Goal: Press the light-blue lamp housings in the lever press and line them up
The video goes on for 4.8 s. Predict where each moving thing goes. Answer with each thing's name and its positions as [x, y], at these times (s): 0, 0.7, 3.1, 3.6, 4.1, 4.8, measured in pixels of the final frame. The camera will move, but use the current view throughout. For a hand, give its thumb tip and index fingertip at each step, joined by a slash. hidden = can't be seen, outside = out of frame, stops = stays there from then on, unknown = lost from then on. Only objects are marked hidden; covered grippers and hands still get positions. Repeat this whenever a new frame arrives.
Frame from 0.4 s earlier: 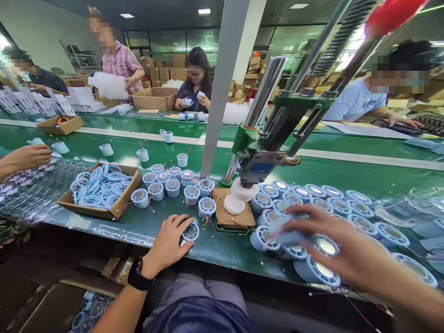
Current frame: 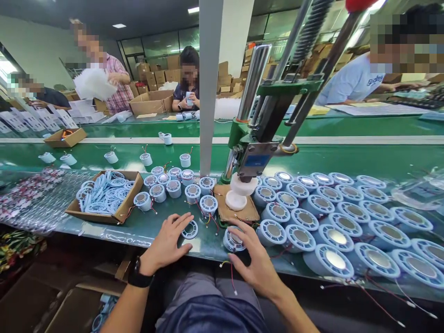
light-blue lamp housing: [234, 240] [220, 242] [234, 225] [182, 204] stops
light-blue slotted ring cover: [189, 229] [220, 238] [235, 222] [182, 201] stops
light-blue lamp housing: [271, 233] [271, 233] [271, 233] [260, 247] [249, 261] [229, 236]
left hand: [188, 242]/[193, 216] [217, 246]/[221, 218] [232, 237]/[227, 199] [158, 202]/[157, 186] [121, 177]/[123, 181] [176, 233]/[170, 217]
right hand: [234, 249]/[226, 231] [222, 248]/[230, 223] unknown

